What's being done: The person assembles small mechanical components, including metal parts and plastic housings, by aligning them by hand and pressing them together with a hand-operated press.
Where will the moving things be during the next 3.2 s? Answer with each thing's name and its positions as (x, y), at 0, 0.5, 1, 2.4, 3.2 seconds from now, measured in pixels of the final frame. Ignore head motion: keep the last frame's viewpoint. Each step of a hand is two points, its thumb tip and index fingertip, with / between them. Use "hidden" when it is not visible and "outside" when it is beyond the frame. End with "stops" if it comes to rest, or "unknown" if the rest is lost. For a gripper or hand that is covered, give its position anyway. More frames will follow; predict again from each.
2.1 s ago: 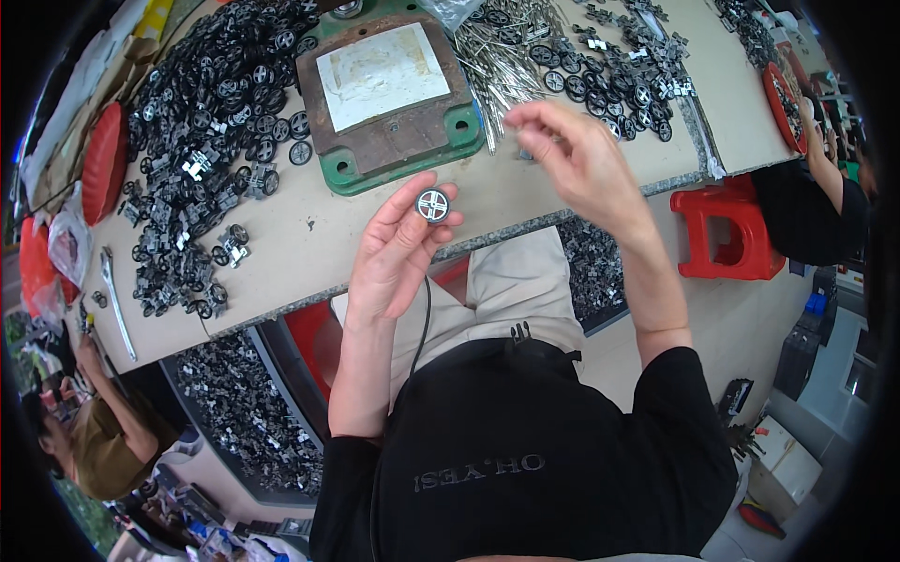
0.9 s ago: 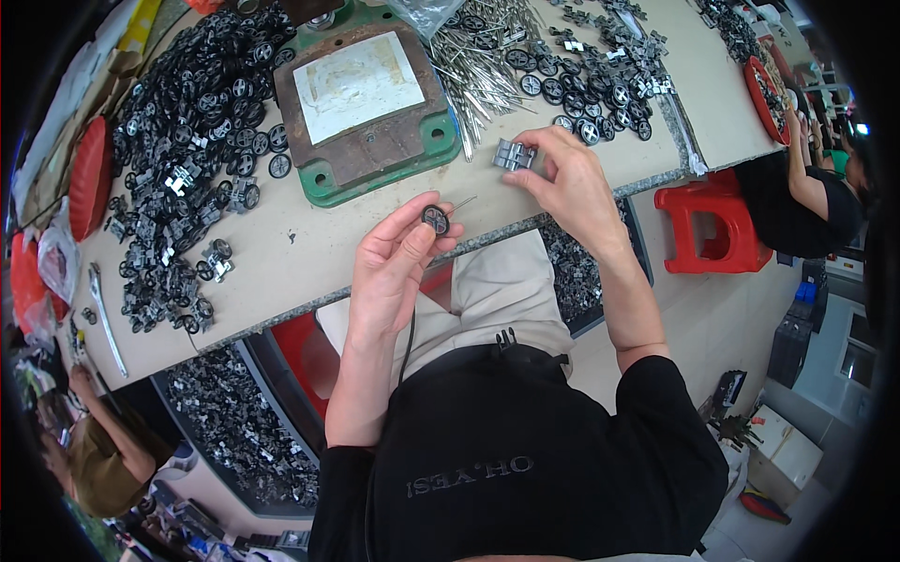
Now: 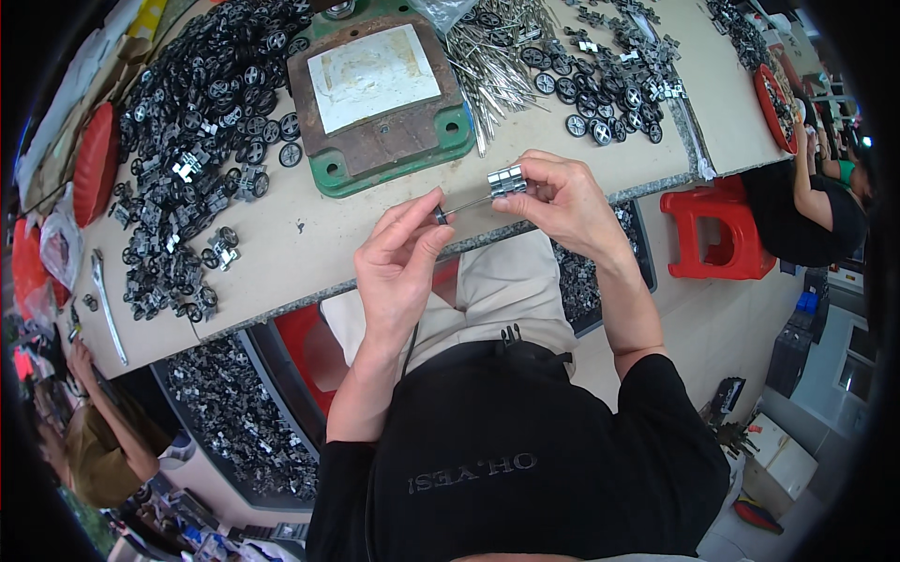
thin metal axle: (468, 205) (466, 215) (468, 220) (480, 195) (478, 189)
grey toy chassis: (508, 183) (494, 201) (497, 205) (464, 202) (459, 197)
black spoked toy wheel: (577, 125) (577, 125) (577, 125) (520, 162) (490, 176)
right hand: (500, 205)/(505, 192) (483, 221)/(479, 210) (488, 222)/(487, 208) (533, 165)/(528, 147) (501, 195)/(500, 177)

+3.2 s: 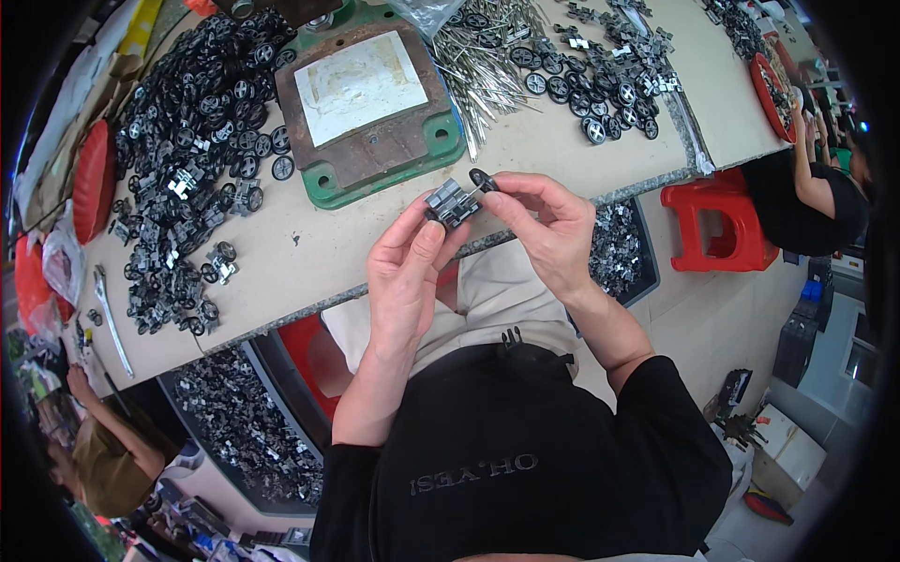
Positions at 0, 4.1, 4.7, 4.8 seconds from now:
black spoked toy wheel: (283, 167) (278, 171) (371, 215) (378, 215)
left hand: (432, 227)/(435, 191) (267, 171)/(254, 161) (364, 214)/(368, 190) (379, 217)/(383, 191)
right hand: (494, 201)/(493, 182) outside (508, 97)/(513, 96) (508, 96)/(512, 96)

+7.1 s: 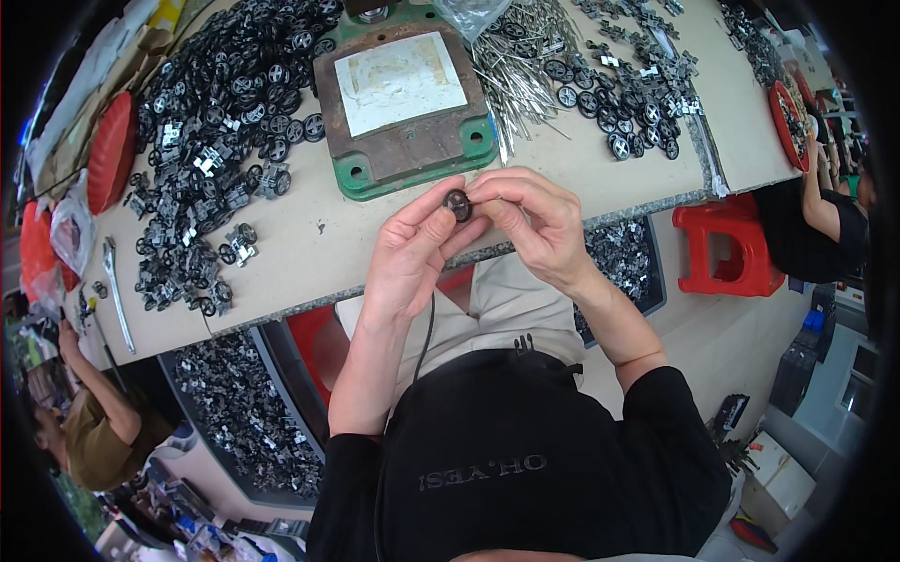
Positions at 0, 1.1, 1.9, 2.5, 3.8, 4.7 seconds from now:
black spoked toy wheel: (457, 205) (464, 201) (471, 211) (471, 211) (469, 217) (473, 220)
thin metal axle: (468, 201) hidden (501, 200) (500, 200) (496, 206) (496, 210)
grey toy chassis: hidden (600, 49) (545, 189) (541, 194) (528, 189) (526, 187)
left hand: (447, 209)/(459, 178) (448, 204)/(463, 173) (462, 214)/(471, 184) (465, 216)/(471, 186) (464, 222)/(472, 194) (463, 223)/(473, 196)
right hand: (490, 201)/(481, 191) (598, 46)/(612, 39) (547, 206)/(536, 170) (542, 214)/(530, 177) (532, 209)/(528, 150) (526, 201)/(535, 140)

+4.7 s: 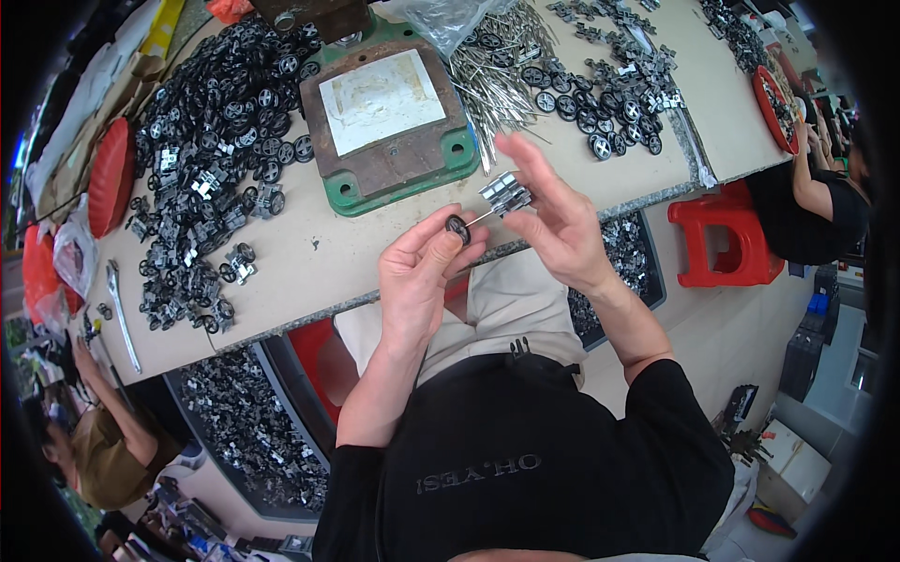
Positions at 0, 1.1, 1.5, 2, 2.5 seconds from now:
black spoked toy wheel: (458, 229) (463, 224) (440, 216) stops
grey toy chassis: (506, 194) (481, 210) (459, 210) stops
black spoked toy wheel: (567, 107) (567, 107) (567, 107) (566, 102) (495, 181)
left hand: (449, 233)/(458, 206) (461, 236)/(453, 203) (435, 228)/(439, 196) (433, 223)/(443, 197) (438, 226)/(446, 198)
right hand: (507, 208)/(512, 147) (490, 220)/(481, 193) (511, 199)/(500, 175) (565, 110)/(573, 87) (505, 192)/(492, 175)

